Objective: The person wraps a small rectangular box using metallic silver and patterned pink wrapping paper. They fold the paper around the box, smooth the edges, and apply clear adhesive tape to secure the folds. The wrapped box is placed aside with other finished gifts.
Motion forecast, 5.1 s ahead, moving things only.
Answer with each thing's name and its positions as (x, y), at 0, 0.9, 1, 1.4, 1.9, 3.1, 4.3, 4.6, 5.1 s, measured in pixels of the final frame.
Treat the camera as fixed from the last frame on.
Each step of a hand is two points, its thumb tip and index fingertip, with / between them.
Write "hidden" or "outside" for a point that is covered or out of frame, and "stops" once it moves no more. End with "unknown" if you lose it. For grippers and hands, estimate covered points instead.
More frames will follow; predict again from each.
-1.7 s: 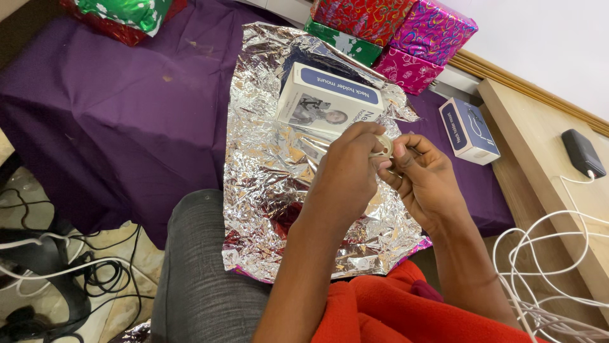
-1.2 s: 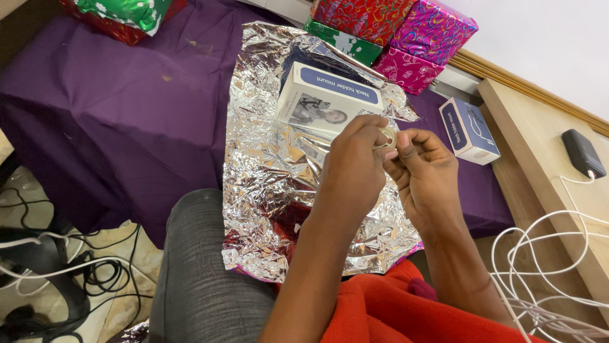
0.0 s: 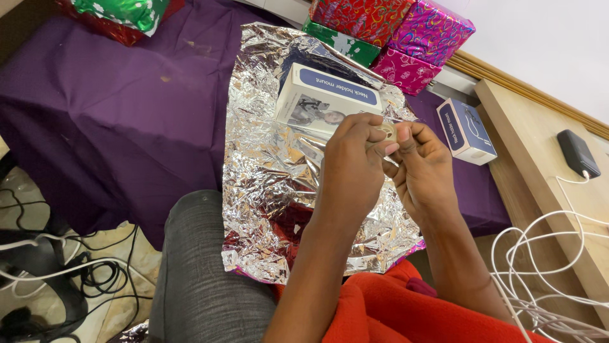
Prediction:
small roll of clear tape: (385, 133) (394, 136) (394, 137) (397, 131) (409, 96) (432, 18) outside outside outside
left hand: (390, 141)/(381, 136) (403, 144)/(386, 147) (403, 144)/(388, 142) (405, 135)/(394, 116) (417, 94)/(402, 80) outside/(431, 15) outside outside outside
right hand: (407, 129)/(397, 131) (414, 132)/(405, 136) (414, 131)/(406, 136) (416, 128)/(407, 131) (425, 89)/(418, 93) (450, 14)/(435, 35) outside outside outside

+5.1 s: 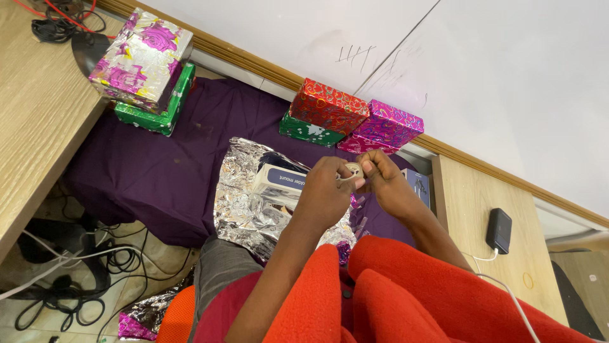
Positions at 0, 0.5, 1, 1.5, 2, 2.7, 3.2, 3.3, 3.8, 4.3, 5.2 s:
small roll of clear tape: (352, 172) (355, 167) (353, 168) (351, 167) (352, 166) (348, 177) (341, 182) (339, 183) (343, 167) (342, 174) (346, 179)
left hand: (360, 181)/(346, 178) (363, 175)/(350, 175) (361, 172)/(348, 174) (360, 173)/(345, 170) (365, 172)/(348, 170) (361, 179)/(344, 187) (358, 174)/(346, 184) (355, 175)/(346, 186) (349, 169)/(342, 166) (349, 178)/(342, 174) (355, 189)/(344, 182)
right hand: (364, 161)/(358, 166) (368, 156)/(363, 160) (371, 158)/(364, 163) (367, 159)/(362, 161) (368, 158)/(358, 161) (379, 163)/(370, 169) (372, 165)/(374, 167) (376, 163)/(376, 166) (360, 163)/(363, 147) (359, 165)/(358, 156) (360, 166)/(358, 162)

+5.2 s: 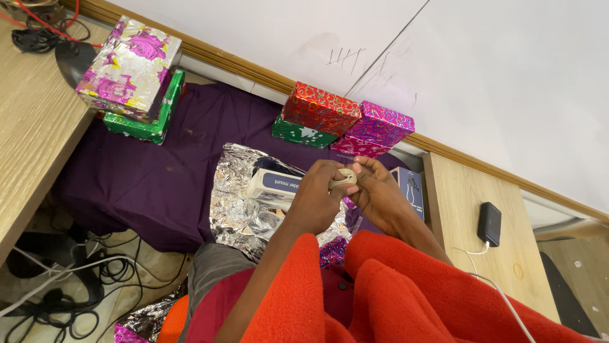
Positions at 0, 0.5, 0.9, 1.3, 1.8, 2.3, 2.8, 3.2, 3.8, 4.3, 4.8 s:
small roll of clear tape: (344, 177) (345, 184) (346, 189) (349, 190) (342, 192) (332, 199) (330, 202) (330, 215) (331, 223) (334, 219) (337, 218)
left hand: (354, 187)/(343, 180) (352, 195)/(341, 185) (356, 200)/(343, 193) (359, 202)/(348, 195) (351, 201)/(341, 196) (341, 209)/(332, 203) (335, 212)/(329, 204) (334, 227)/(326, 222) (334, 236)/(329, 227) (339, 231)/(332, 225) (342, 230)/(336, 224)
right hand: (358, 164)/(356, 160) (355, 175)/(355, 162) (358, 182)/(358, 170) (359, 177)/(358, 170) (351, 175)/(353, 170) (342, 185)/(344, 177) (340, 189)/(343, 182) (342, 202)/(345, 196) (342, 211)/(347, 203) (348, 208)/(353, 204) (350, 210)/(354, 203)

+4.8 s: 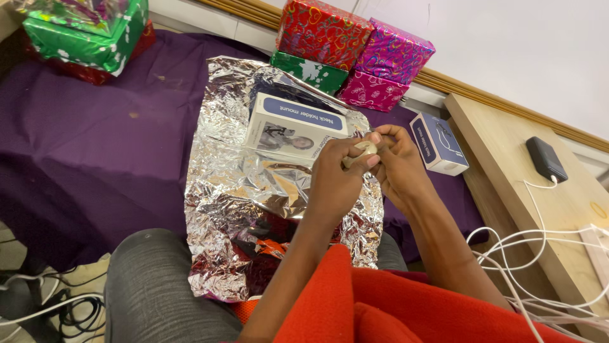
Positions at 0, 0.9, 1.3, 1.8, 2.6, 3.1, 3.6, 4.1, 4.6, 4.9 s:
small roll of clear tape: (363, 152) (359, 149) (356, 157) (359, 140) outside outside outside outside outside outside
left hand: (375, 158)/(365, 155) (363, 152)/(366, 157) (361, 160)/(365, 171) (358, 148)/(360, 154) outside outside outside outside outside outside
right hand: (378, 136)/(380, 131) (373, 141)/(376, 135) (366, 152)/(373, 141) (364, 141)/(374, 127) outside outside outside outside outside outside

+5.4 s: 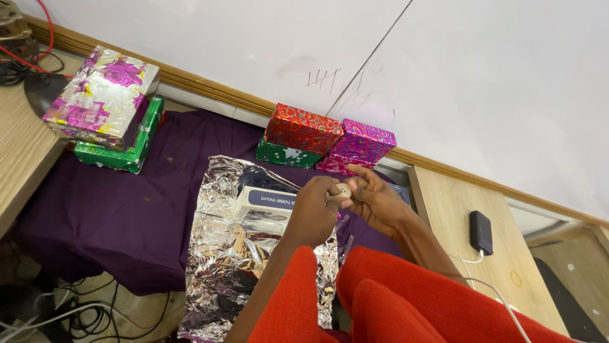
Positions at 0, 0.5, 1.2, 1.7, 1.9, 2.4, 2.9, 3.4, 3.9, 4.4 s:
small roll of clear tape: (341, 192) (317, 202) (331, 189) (357, 199) (356, 203) (346, 203) (339, 192) (336, 182) (345, 157) (356, 135)
left hand: (343, 199)/(334, 192) (303, 211)/(322, 200) (310, 203)/(335, 183) (342, 212)/(365, 197) (345, 219)/(363, 204) (335, 218)/(357, 201) (322, 202)/(342, 188) (329, 189)/(331, 182) (338, 171)/(344, 156) (361, 148)/(355, 141)
right hand: (352, 183)/(349, 167) (333, 194)/(325, 192) (344, 178)/(335, 172) (369, 189)/(362, 179) (364, 190)/(360, 180) (359, 185)/(348, 176) (346, 182)/(347, 171) (346, 170)/(352, 159) (364, 143)/(364, 134) (380, 138)/(376, 141)

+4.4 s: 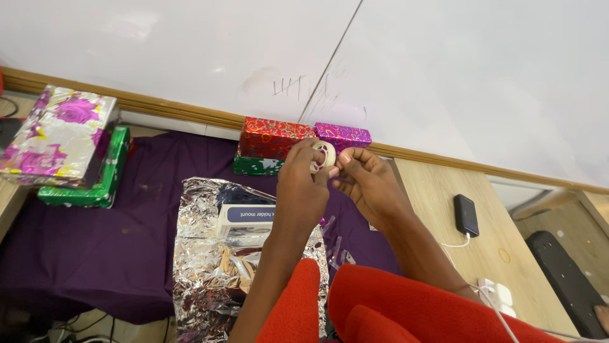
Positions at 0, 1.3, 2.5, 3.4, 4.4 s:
small roll of clear tape: (323, 155) (245, 172) (258, 223) (250, 209) (246, 208)
left hand: (329, 168)/(321, 163) (259, 180)/(245, 177) (264, 239)/(254, 230) (248, 227)/(247, 210) (242, 223)/(242, 219)
right hand: (347, 156)/(344, 159) (294, 168)/(293, 190) (278, 283)/(272, 275) (265, 194)/(261, 198) (263, 193)/(259, 196)

